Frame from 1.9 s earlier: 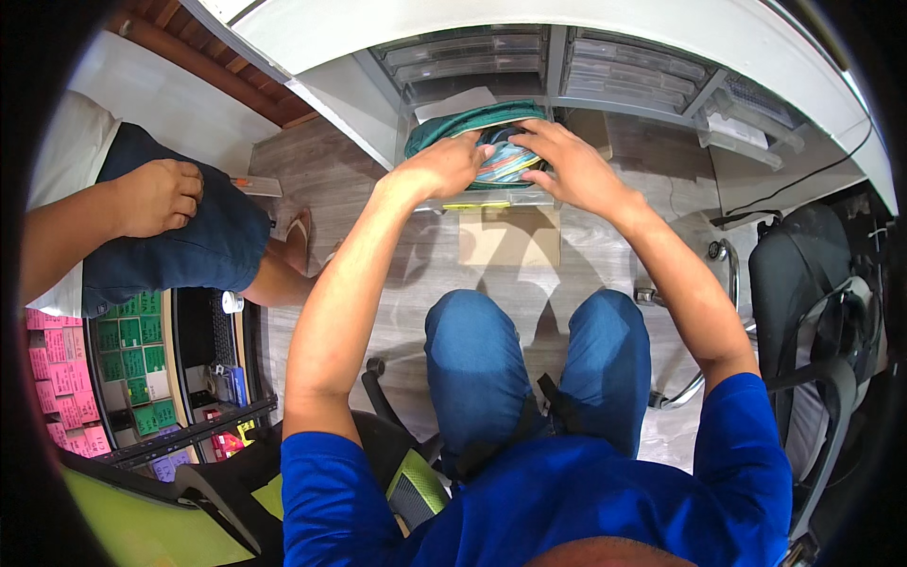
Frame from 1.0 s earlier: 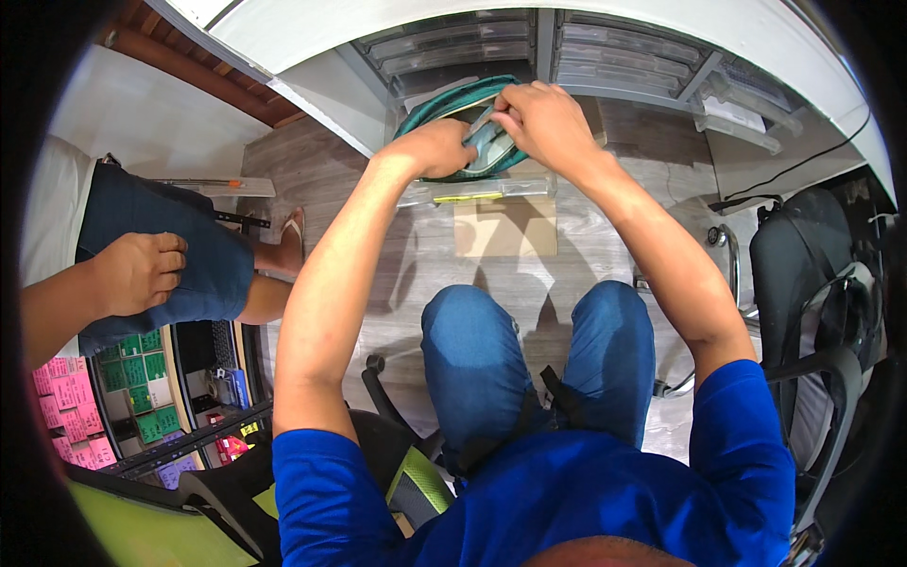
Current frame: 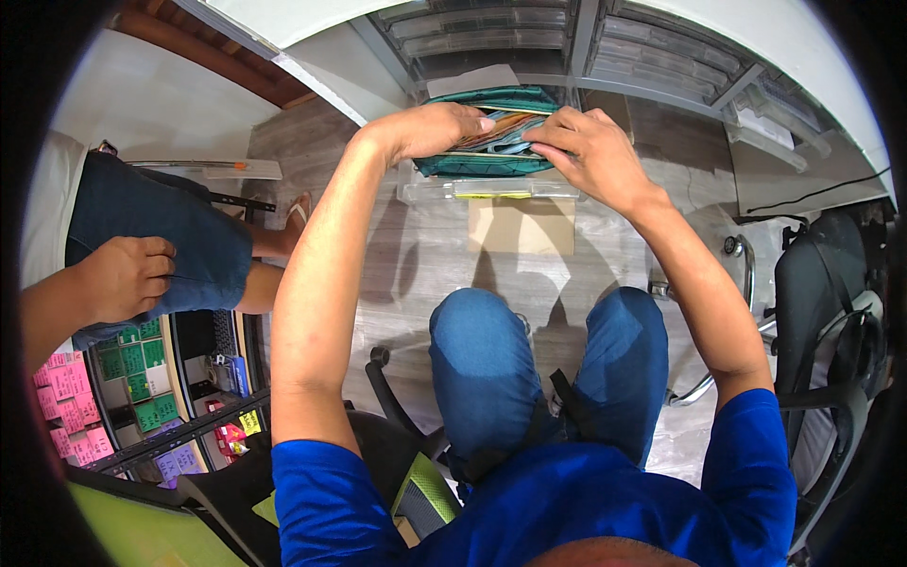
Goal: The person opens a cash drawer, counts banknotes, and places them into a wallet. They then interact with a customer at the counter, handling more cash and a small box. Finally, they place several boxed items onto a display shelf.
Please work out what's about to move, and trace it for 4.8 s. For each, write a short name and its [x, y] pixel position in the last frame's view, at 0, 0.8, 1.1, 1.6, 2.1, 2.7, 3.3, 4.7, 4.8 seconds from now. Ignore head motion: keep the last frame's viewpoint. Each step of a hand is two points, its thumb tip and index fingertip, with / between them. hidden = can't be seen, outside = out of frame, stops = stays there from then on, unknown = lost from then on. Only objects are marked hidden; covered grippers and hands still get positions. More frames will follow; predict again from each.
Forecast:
green zippered pouch: [485, 133] [482, 128] [485, 127] [488, 132] [488, 127] [508, 102] [508, 118] [496, 97] [502, 96]
stack of mixed banknotes: [502, 133] [514, 152] [508, 147] [509, 136] [505, 127] [518, 95] [514, 118] [503, 108] [508, 105]
left hand: [498, 122]/[487, 126] [487, 146]/[489, 132] [483, 136]/[503, 121] [495, 136]/[492, 132] [484, 118]/[481, 120] [518, 122]/[494, 117] [481, 132]/[477, 125] outside outside
right hand: [543, 153]/[533, 136] [544, 170]/[540, 156] [532, 152]/[531, 140] [526, 125]/[528, 123] [520, 110]/[525, 106] [544, 99]/[542, 88] [539, 110]/[538, 98] [535, 100]/[530, 91] [538, 99]/[532, 89]

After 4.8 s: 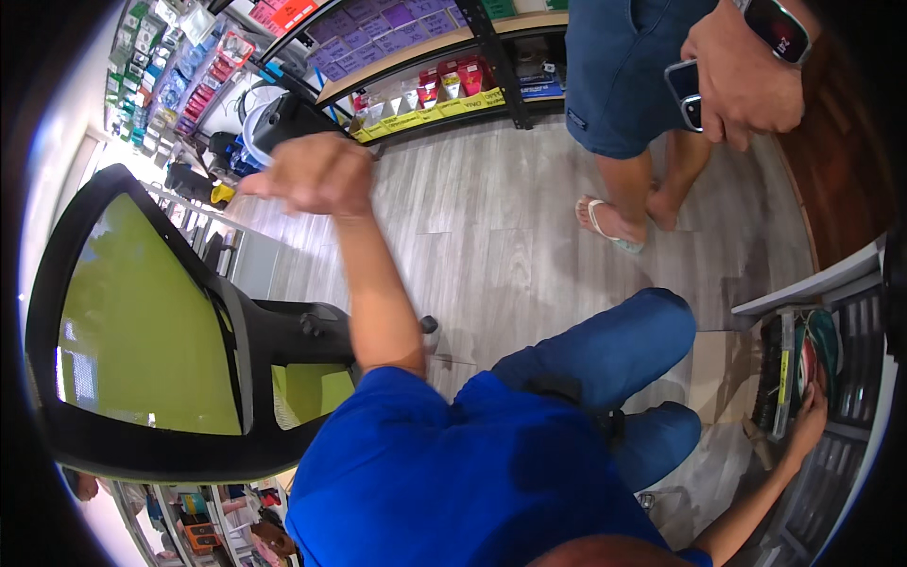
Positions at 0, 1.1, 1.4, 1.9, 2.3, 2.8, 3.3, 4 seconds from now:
left hand: [242, 200]/[271, 205] [806, 336]/[829, 338] [809, 337]/[821, 335] [799, 357]/[826, 365] [792, 365]/[822, 364] [793, 360]/[821, 365] [794, 351]/[824, 359] [808, 334]/[818, 320]
right hand: [813, 389]/[816, 383] [796, 387]/[796, 380] [799, 385]/[802, 381] [802, 373]/[806, 370] [793, 390]/[803, 383] [806, 383]/[807, 377] [796, 384]/[811, 373] [794, 376]/[804, 380]

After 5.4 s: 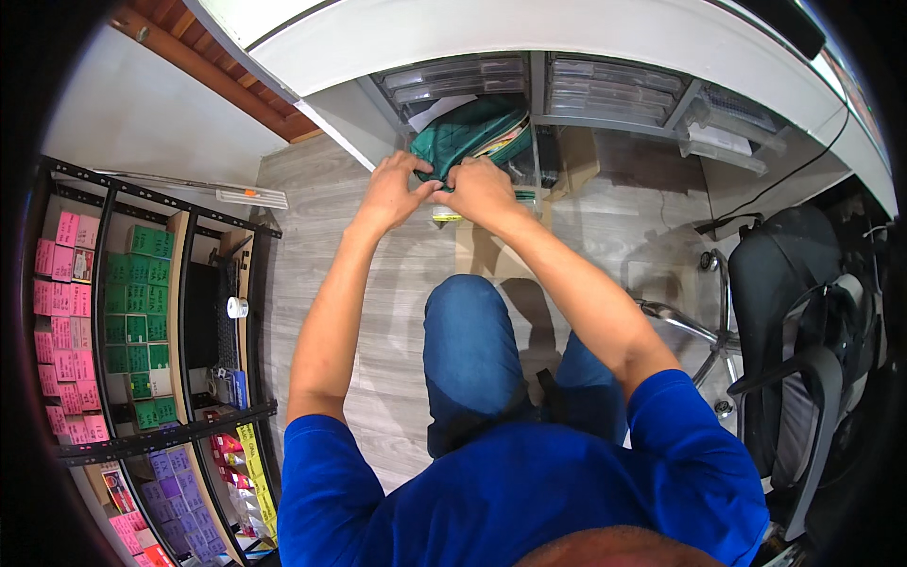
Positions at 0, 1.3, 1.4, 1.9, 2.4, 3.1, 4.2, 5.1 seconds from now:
green zippered pouch: [471, 139] [463, 145] [460, 142] [461, 142] [465, 143] [445, 150] [459, 134] [458, 145]
stack of mixed banknotes: [502, 140] [468, 139] [465, 137] [462, 144] [460, 158] [456, 153] [475, 147] [460, 147]
yellow banknote: hidden hidden hidden hidden [474, 155] [491, 117] [538, 113] hidden
left hand: [428, 181]/[424, 167] [447, 124]/[443, 122] [445, 122]/[441, 121] [452, 151]/[445, 128] [440, 141]/[444, 135] outside [438, 159]/[436, 151] [429, 159]/[417, 143]
right hand: [437, 193]/[454, 184] [483, 128]/[493, 118] [480, 123]/[486, 114] [492, 145]/[493, 137] [498, 161]/[497, 155] [536, 124]/[530, 113] [576, 144]/[574, 136] unknown

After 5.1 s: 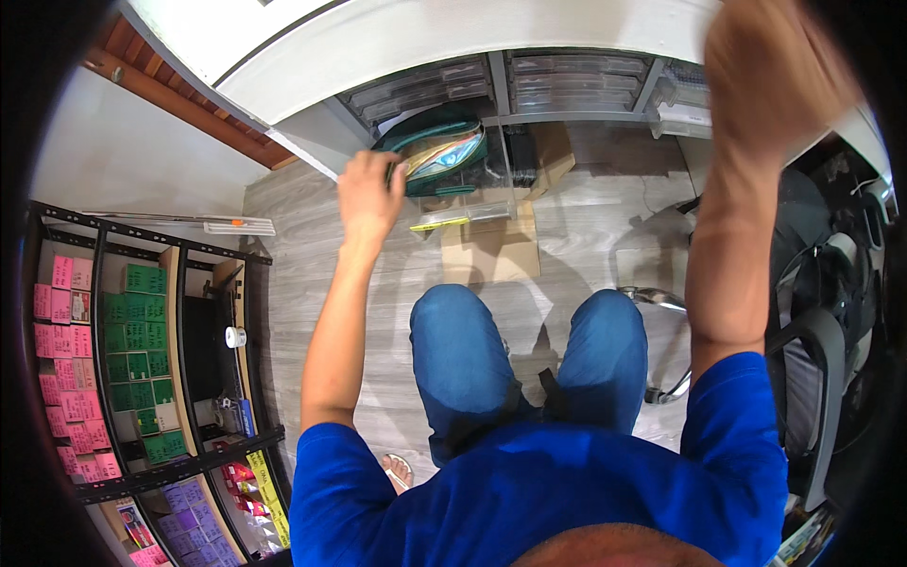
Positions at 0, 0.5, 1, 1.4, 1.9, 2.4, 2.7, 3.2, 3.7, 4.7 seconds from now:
green zippered pouch: [432, 153] [427, 160] [440, 140] [446, 136] [431, 139] [432, 128] [430, 123] [430, 123] hidden hidden
clear plastic drawer with yellow label: [453, 190] [453, 190] [453, 190] [453, 190] [453, 190] [453, 190] [443, 183] [439, 119] [439, 119] hidden
yellow banknote: hidden hidden hidden hidden hidden hidden hidden outside outside [402, 36]
left hand: [404, 170]/[391, 155] [392, 181]/[376, 180] [408, 160]/[398, 173] [413, 175]/[405, 159] [387, 172]/[386, 157] [439, 171]/[430, 150] [428, 224]/[430, 230] [458, 178]/[450, 160] [491, 351]/[494, 344] [324, 556]/[336, 544]

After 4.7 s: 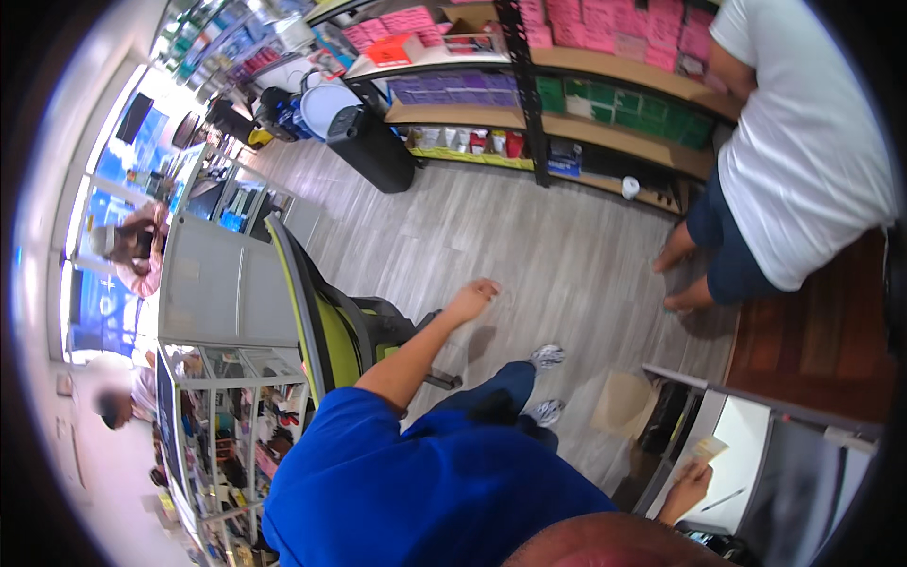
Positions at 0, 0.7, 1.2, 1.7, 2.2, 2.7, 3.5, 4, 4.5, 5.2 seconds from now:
yellow banknote: [706, 452] [446, 126] [286, 110] [219, 114] [192, 160] [189, 172] stops
right hand: [700, 455]/[697, 458] [454, 128]/[460, 138] [320, 120]/[324, 125] [222, 112]/[224, 117] [188, 163]/[194, 165] [255, 109]/[258, 110] [292, 92]/[295, 90] [292, 90]/[295, 90] [280, 92]/[280, 92] [282, 91]/[284, 91]

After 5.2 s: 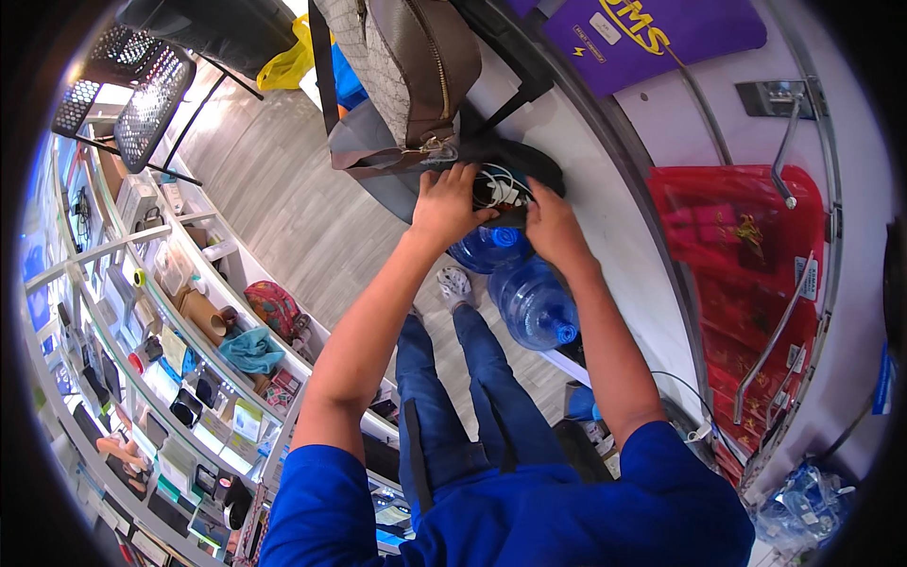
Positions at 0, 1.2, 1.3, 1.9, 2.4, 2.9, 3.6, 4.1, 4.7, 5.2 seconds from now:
small black bag: [513, 181] [504, 179] [496, 167] [488, 184] [459, 242] hidden hidden hidden hidden hidden
black zippered wallet: hidden hidden hidden hidden [330, 292] outside outside outside outside outside
left hand: [493, 215]/[478, 160] [486, 211]/[477, 205] [487, 219]/[480, 213] [466, 201]/[457, 180] [328, 328]/[319, 281] outside outside outside outside outside
right hand: [533, 199]/[529, 181] [470, 180]/[482, 158] [465, 177]/[481, 166] [518, 192]/[510, 163] [378, 350]/[367, 330] outside outside outside outside outside

